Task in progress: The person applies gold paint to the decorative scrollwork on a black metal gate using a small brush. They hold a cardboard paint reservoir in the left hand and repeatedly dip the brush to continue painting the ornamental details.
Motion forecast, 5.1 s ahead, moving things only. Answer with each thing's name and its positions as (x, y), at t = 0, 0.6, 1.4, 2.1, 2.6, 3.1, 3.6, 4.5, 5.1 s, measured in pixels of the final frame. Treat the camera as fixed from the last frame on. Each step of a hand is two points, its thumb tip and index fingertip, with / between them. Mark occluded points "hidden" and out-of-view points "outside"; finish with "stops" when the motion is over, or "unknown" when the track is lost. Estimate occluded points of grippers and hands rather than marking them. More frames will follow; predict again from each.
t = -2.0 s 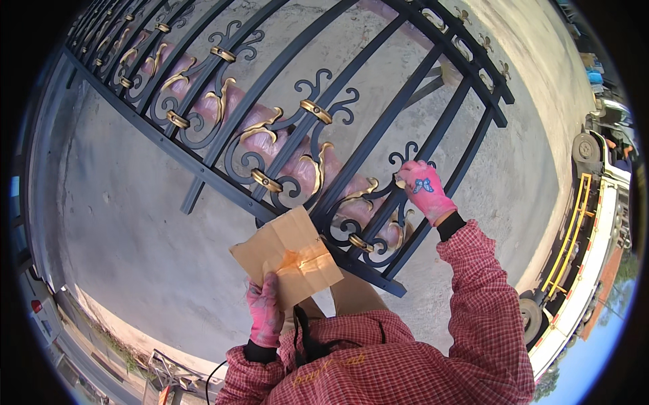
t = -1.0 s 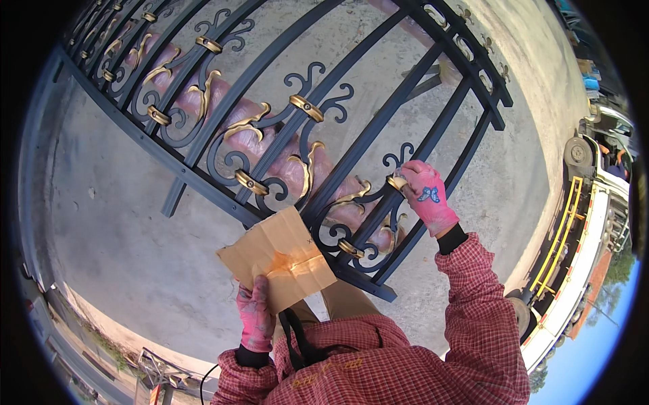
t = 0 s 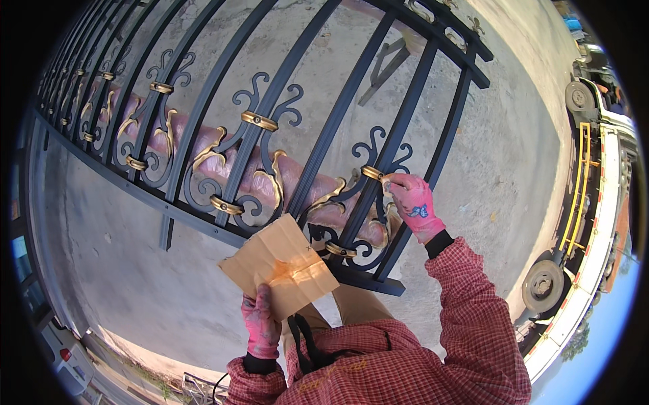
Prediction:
paint-stained cardboard piece: (280, 266) (286, 263) (287, 266) (265, 279) (265, 277) (274, 264) (251, 284) (240, 287) (242, 284)
small paintbrush: (387, 183) (389, 183) (403, 187) (342, 175) (335, 182) (310, 255) (331, 197) (337, 212) (343, 209)
left hand: (260, 289)/(259, 275) (265, 284)/(262, 269) (269, 283)/(268, 271) (252, 301)/(250, 288) (252, 296)/(250, 283) (263, 283)/(263, 271) (237, 301)/(239, 291) (226, 304)/(227, 294) (227, 303)/(228, 293)
right hand: (397, 191)/(393, 186) (398, 190)/(396, 182) (405, 194)/(404, 180) (352, 177)/(344, 174) (342, 192)/(337, 178) (315, 271)/(302, 256) (339, 205)/(339, 191) (334, 224)/(337, 211) (343, 220)/(348, 212)

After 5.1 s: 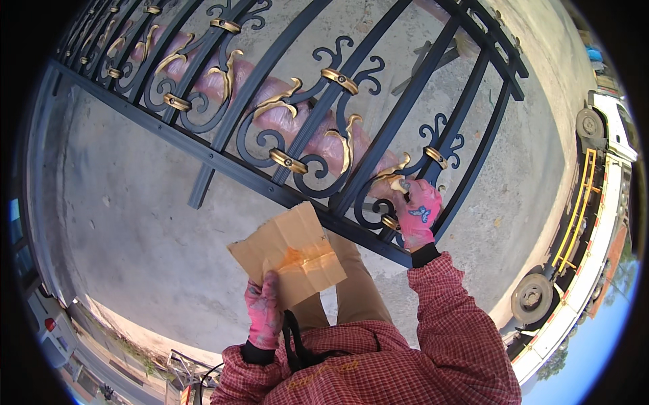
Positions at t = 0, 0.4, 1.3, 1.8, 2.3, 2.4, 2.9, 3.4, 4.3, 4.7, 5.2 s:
paint-stained cardboard piece: (288, 254) (284, 253) (334, 259) (363, 267) (354, 280) (352, 282) (347, 292) (343, 300) (377, 315) (382, 316) (376, 316)
small paintbrush: (399, 185) (405, 188) (372, 274) (463, 213) (438, 182) (443, 178) (449, 182) (437, 196) (426, 210) (429, 202) (420, 205)
left hand: (268, 275)/(269, 264) (265, 273)/(264, 260) (311, 278)/(313, 262) (348, 286)/(346, 272) (341, 301)/(336, 289) (340, 303)/(334, 290) (338, 315)/(330, 302) (332, 321)/(327, 308) (373, 337)/(365, 326) (379, 337)/(373, 327) (376, 337)/(367, 327)
right hand: (396, 196)/(404, 189) (399, 195)/(407, 187) (376, 283)/(380, 265) (457, 223)/(460, 208) (442, 189)/(438, 178) (444, 186)/(440, 175) (449, 191)/(448, 180) (442, 202)/(440, 193) (431, 212)/(430, 205) (434, 205)/(431, 201) (425, 200)/(423, 199)

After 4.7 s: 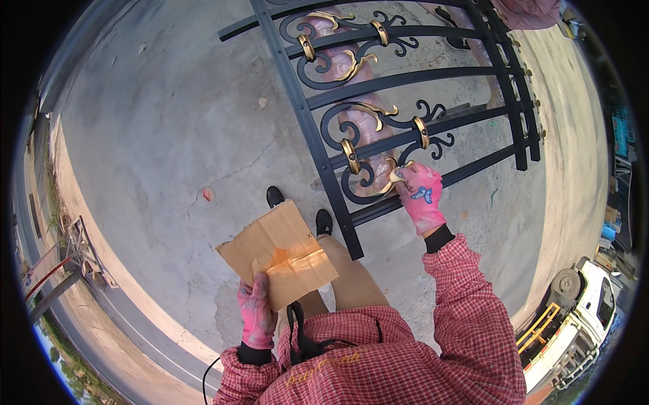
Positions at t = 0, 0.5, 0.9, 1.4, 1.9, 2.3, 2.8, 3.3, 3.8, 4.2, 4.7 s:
paint-stained cardboard piece: (278, 254) (272, 252) (267, 250) (254, 243) (250, 236) (251, 238) (260, 249) stops
small paintbrush: (396, 176) (386, 171) (355, 164) (359, 149) (355, 160) (362, 176) (358, 178) (356, 171) (350, 177) (358, 182) (386, 174)
left hand: (259, 274)/(261, 263) (255, 274)/(254, 261) (250, 270)/(251, 258) (237, 261)/(240, 251) (231, 254)/(235, 245) (232, 257)/(236, 248) (242, 269)/(244, 258) (244, 269)/(245, 257) (243, 267)/(244, 254) stops
right hand: (398, 184)/(398, 176) (393, 168)/(391, 165) (364, 160)/(358, 154) (366, 154)/(356, 146) (366, 161)/(356, 152) (368, 175)/(359, 166) (365, 179)/(361, 170) (366, 176)/(359, 166) (357, 181)/(353, 173) (368, 184)/(365, 175) (394, 179)/(391, 174)

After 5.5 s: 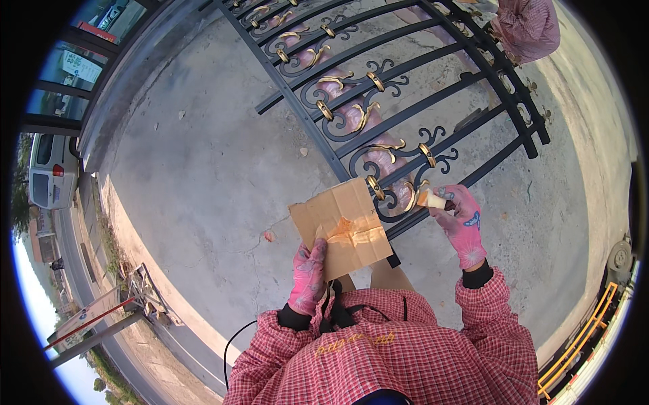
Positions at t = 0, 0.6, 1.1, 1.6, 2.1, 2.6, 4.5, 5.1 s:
paint-stained cardboard piece: (341, 229) (313, 218) (277, 262) (279, 256) (279, 254) (266, 258) (225, 234) (216, 219)
small paintbrush: (435, 200) (364, 221) (428, 152) (439, 179) (428, 154) (384, 153) (341, 110) (355, 100)
left hand: (319, 240)/(321, 231) (290, 226)/(297, 217) (261, 276)/(263, 270) (264, 270)/(265, 263) (262, 267)/(263, 260) (251, 272)/(253, 267) (209, 244)/(218, 242) (201, 227)/(210, 225)
right hand: (431, 209)/(433, 191) (375, 221)/(369, 206) (433, 153)/(428, 146) (441, 176)/(438, 172) (429, 161)/(427, 150) (390, 155)/(389, 147) (346, 118)/(337, 111) (357, 106)/(355, 96)

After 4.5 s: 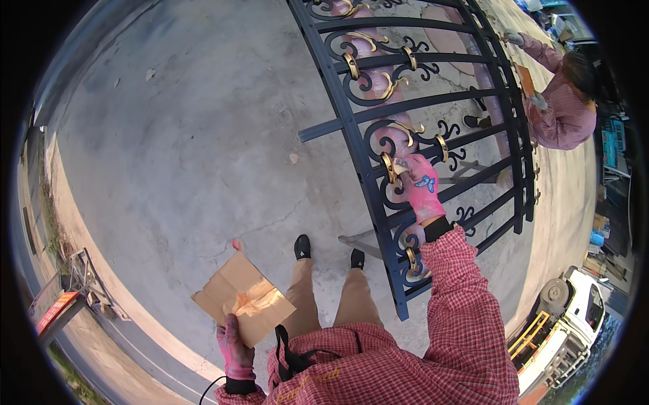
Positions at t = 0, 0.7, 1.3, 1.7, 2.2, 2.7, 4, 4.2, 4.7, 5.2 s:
paint-stained cardboard piece: (243, 299) (232, 283) (240, 216) (243, 179) (266, 166) (245, 137) (228, 107) (229, 107) (232, 112) (221, 119)
small paintbrush: (401, 168) (423, 168) (439, 162) (443, 176) (438, 165) (438, 103) (409, 77) (410, 84) (407, 91) (396, 96)
left hand: (228, 317)/(230, 304) (218, 300)/(219, 286) (216, 229)/(221, 221) (219, 187)/(223, 184) (243, 170)/(242, 167) (221, 141)/(222, 141) (204, 102)/(206, 111) (206, 101)/(210, 111) (206, 110)/(209, 118) (197, 119)/(202, 125)
right hand: (402, 179)/(396, 168) (423, 176)/(426, 163) (444, 163)/(439, 156) (446, 176)/(442, 167) (444, 174)/(443, 164) (436, 111)/(439, 99) (413, 84)/(412, 78) (413, 86)/(412, 81) (411, 96)/(411, 88) (399, 102)/(400, 93)

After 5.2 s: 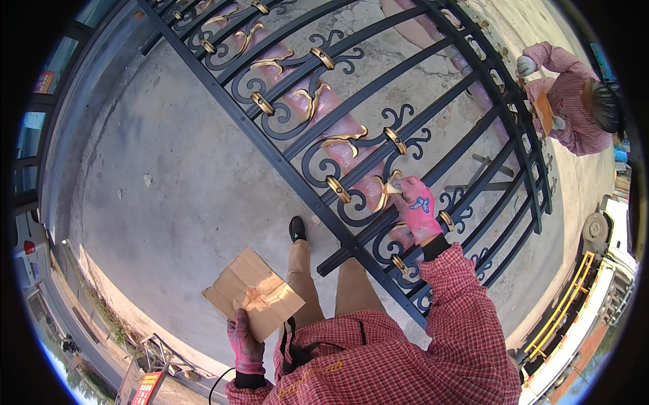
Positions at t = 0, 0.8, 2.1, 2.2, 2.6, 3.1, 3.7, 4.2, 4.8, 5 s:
paint-stained cardboard piece: (253, 294) (242, 299) (205, 267) (202, 265) (192, 247) (173, 188) (162, 174) (157, 168) (154, 162) (151, 164)
small paintbrush: (392, 188) (357, 199) (374, 129) (372, 132) (319, 105) (346, 97) (330, 61) (279, 75) (268, 105) (284, 123)
left hand: (239, 311)/(240, 300) (231, 316)/(232, 304) (189, 280)/(196, 272) (186, 278)/(193, 269) (174, 260)/(181, 253) (153, 198)/(161, 195) (142, 184)/(151, 182) (135, 177)/(145, 175) (133, 170)/(143, 170) (132, 172)/(141, 171)
right hand: (397, 194)/(396, 183) (361, 200)/(354, 195) (379, 135)/(374, 124) (379, 133)/(374, 121) (322, 109)/(320, 101) (351, 99)/(350, 90) (334, 65)/(329, 58) (280, 79)/(282, 73) (276, 105)/(271, 100) (289, 122)/(282, 119)

